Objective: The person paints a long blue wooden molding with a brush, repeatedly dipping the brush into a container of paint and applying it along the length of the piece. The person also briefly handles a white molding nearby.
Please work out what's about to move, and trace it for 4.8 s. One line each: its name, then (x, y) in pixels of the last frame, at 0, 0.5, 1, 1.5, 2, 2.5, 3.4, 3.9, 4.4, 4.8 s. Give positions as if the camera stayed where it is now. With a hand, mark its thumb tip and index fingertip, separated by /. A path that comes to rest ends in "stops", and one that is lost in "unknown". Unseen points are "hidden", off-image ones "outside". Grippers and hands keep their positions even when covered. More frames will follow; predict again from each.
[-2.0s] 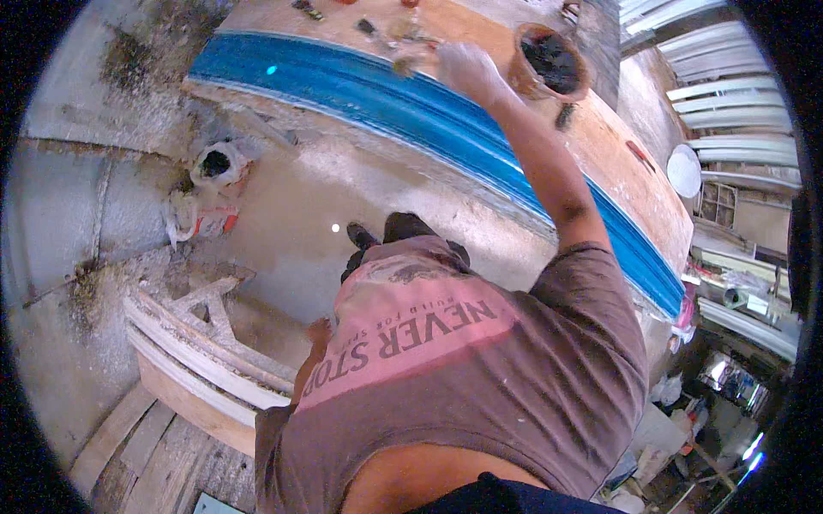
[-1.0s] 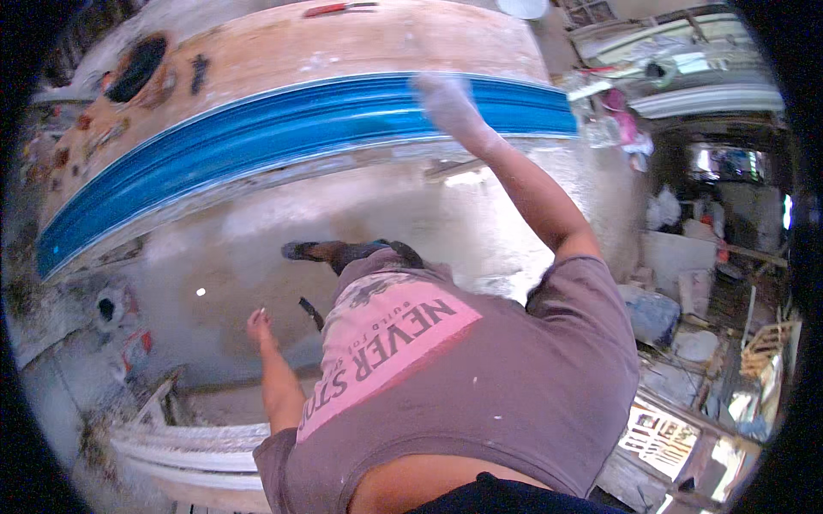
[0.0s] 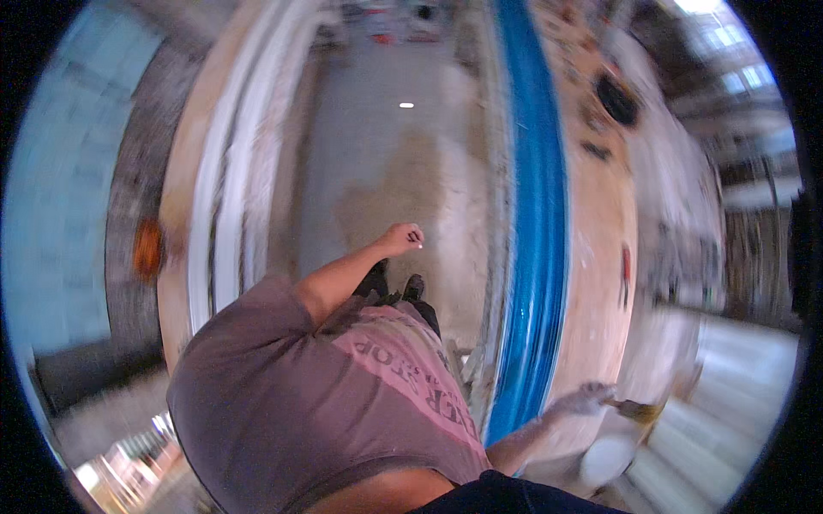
paintbrush with yellowish bristles: (630, 409) (504, 136) (167, 202) (175, 240) (144, 242) (147, 171) outside outside outside outside
left hand: (421, 244)/(420, 238) (270, 273)/(268, 272) (230, 321)/(229, 320) (233, 322)/(234, 322) (232, 320)/(236, 325) (210, 278)/(218, 279) (350, 95)/(348, 101) (374, 21)/(374, 25) (380, 36)/(380, 41) (394, 15)/(394, 20)
right hand: (606, 382)/(600, 379) (481, 144)/(485, 145) (177, 204)/(179, 193) (173, 234)/(176, 229) (144, 242)/(145, 236) (160, 170)/(166, 166) outside outside outside outside

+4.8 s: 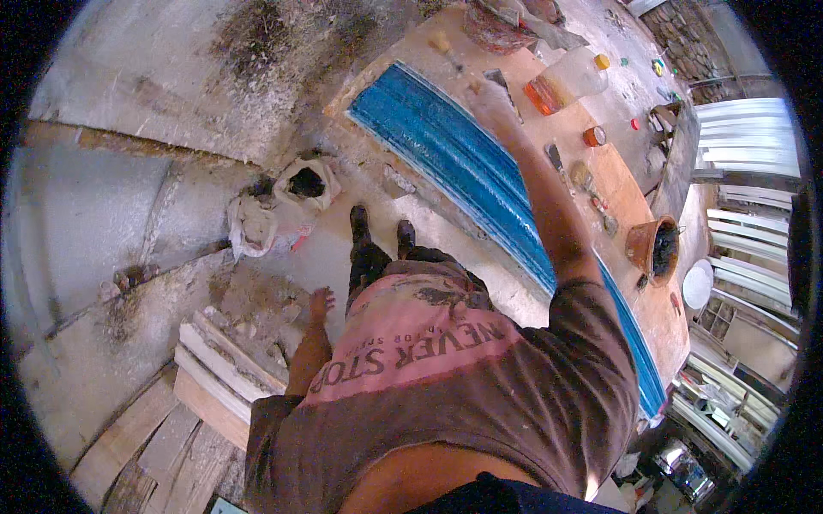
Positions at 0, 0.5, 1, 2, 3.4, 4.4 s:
paintbrush with yellowish bristles: (455, 62) (413, 119) (416, 134) (554, 233) (430, 101) (599, 279)
left hand: (324, 284)/(327, 282) (306, 192)/(310, 193) (304, 200)/(307, 201) (299, 214)/(301, 214) (293, 236)/(295, 236) (373, 150)/(380, 153)
right hand: (465, 90)/(473, 92) (431, 131)/(433, 123) (432, 132)/(435, 138) (555, 217)/(557, 225) (434, 99)/(440, 101) (605, 277)/(605, 281)

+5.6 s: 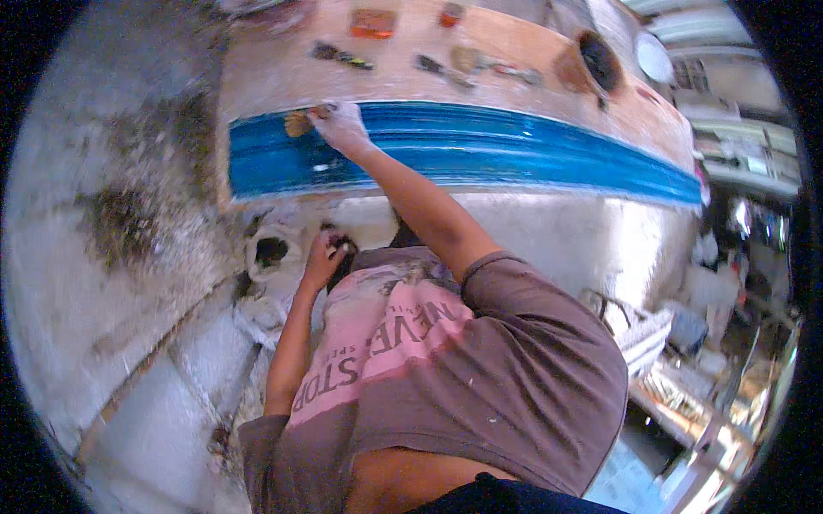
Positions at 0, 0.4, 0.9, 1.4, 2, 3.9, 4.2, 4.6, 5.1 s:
paintbrush with yellowish bristles: (306, 120) (553, 136) (542, 146) (573, 151) (326, 134) (245, 186) (216, 188) (368, 167) (355, 173)
left hand: (343, 245)/(338, 232) (361, 246)/(368, 231) (328, 213)/(330, 209) (329, 238)/(325, 230) (310, 275)/(309, 270) (291, 285)/(292, 280) (299, 292)/(302, 289) (302, 292)/(303, 288) (289, 280)/(291, 277)
right hand: (310, 116)/(317, 112) (560, 131)/(561, 135) (535, 142)/(536, 142) (578, 149)/(577, 148) (319, 131)/(324, 129) (238, 184)/(239, 179) (221, 191)/(223, 183) (357, 163)/(366, 158) (361, 175)/(362, 167)

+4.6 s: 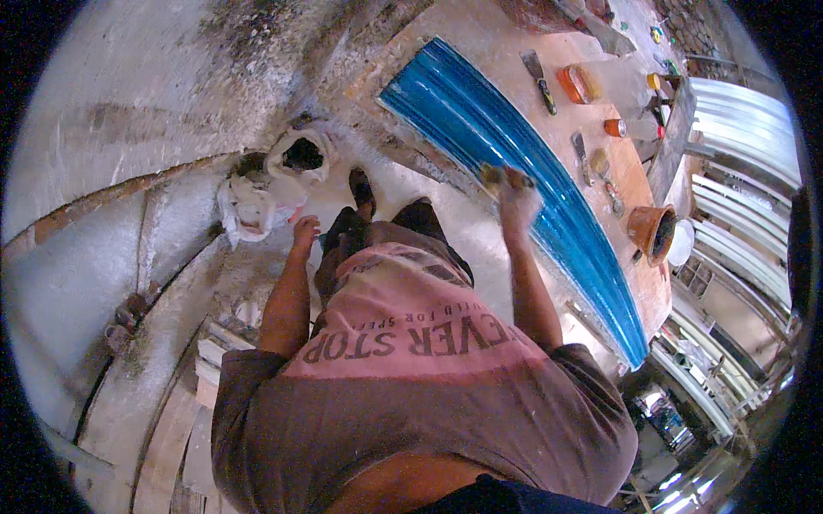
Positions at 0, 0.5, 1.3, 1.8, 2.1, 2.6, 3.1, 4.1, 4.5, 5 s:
paintbrush with yellowish bristles: (499, 177) (484, 172) (456, 144) (496, 183) (583, 273) (563, 257) (607, 301) (519, 176) (578, 249) (414, 69)
left hand: (314, 219)/(316, 215) (315, 202)/(317, 200) (300, 181)/(301, 179) (308, 170)/(309, 168) (345, 151)/(345, 147) (392, 182)/(395, 182) (408, 201)/(406, 197) (339, 216)/(338, 218) (342, 151)/(343, 150) (323, 203)/(324, 200)
right hand: (496, 168)/(500, 168) (488, 178)/(491, 172) (451, 137)/(453, 137) (500, 183)/(500, 181) (588, 271)/(585, 274) (567, 259)/(565, 255) (610, 296)/(610, 297) (518, 172)/(513, 174) (588, 246)/(586, 251) (409, 69)/(413, 68)

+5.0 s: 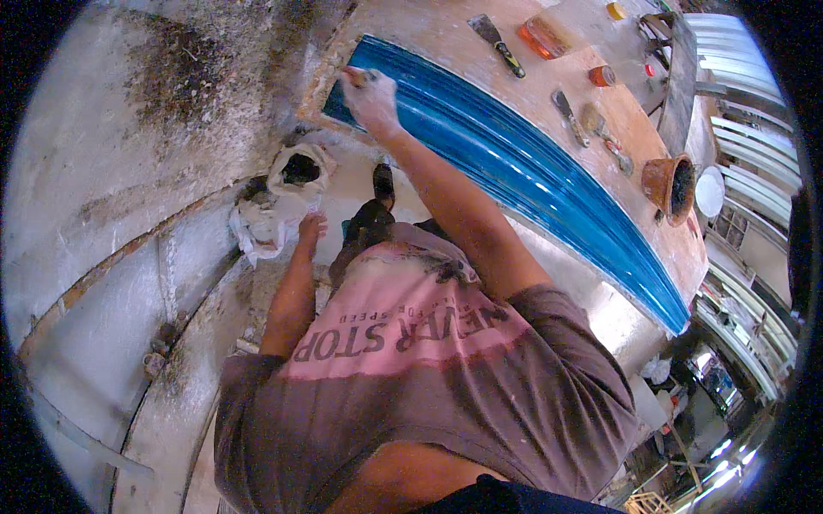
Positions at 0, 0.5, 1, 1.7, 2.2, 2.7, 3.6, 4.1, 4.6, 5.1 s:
paintbrush with yellowish bristles: (354, 77) (530, 179) (350, 115) (361, 107) (559, 222) (634, 275) (652, 297) (664, 310) (657, 300) (676, 330)
left hand: (323, 216)/(325, 212) (330, 215)/(332, 211) (323, 227)/(324, 224) (327, 189)/(329, 185) (346, 199)/(348, 199) (463, 214)/(459, 210) (550, 255)/(547, 254) (577, 269)/(574, 267) (593, 286)/(590, 282) (607, 291)/(602, 287)
right hand: (347, 79)/(354, 76) (524, 168)/(527, 166) (360, 116)/(364, 108) (351, 119)/(356, 111) (560, 222)/(560, 219) (633, 274)/(636, 275) (647, 294)/(648, 294) (668, 311)/(666, 308) (653, 305)/(654, 302) (678, 324)/(676, 323)

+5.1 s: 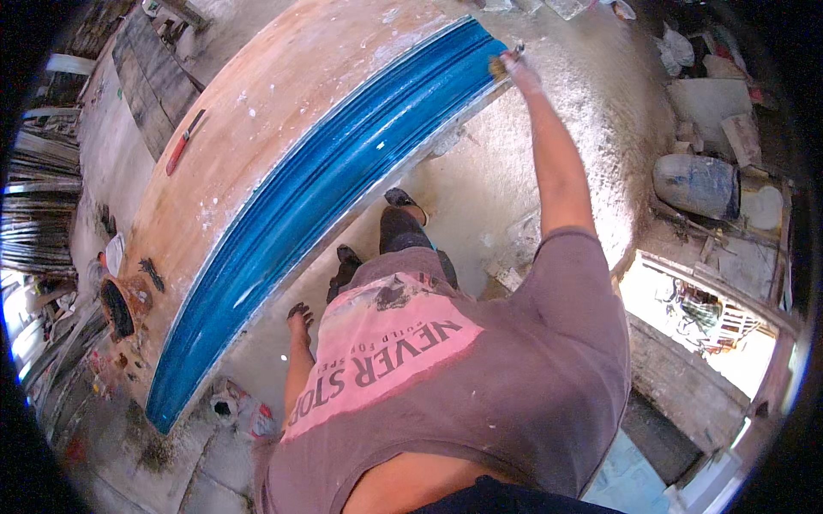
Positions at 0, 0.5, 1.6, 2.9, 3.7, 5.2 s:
paintbrush with yellowish bristles: (504, 62) (374, 165) (457, 44) (241, 277) (187, 381) (174, 408)
left hand: (300, 309)/(302, 305) (335, 277)/(336, 275) (349, 310)/(347, 306) (346, 376)/(346, 371) (309, 419)/(311, 415) (280, 444)/(285, 439)
right hand: (484, 58)/(486, 60) (383, 160)/(378, 155) (448, 50)/(453, 48) (232, 270)/(236, 261) (182, 381)/(184, 377) (171, 410)/(171, 404)

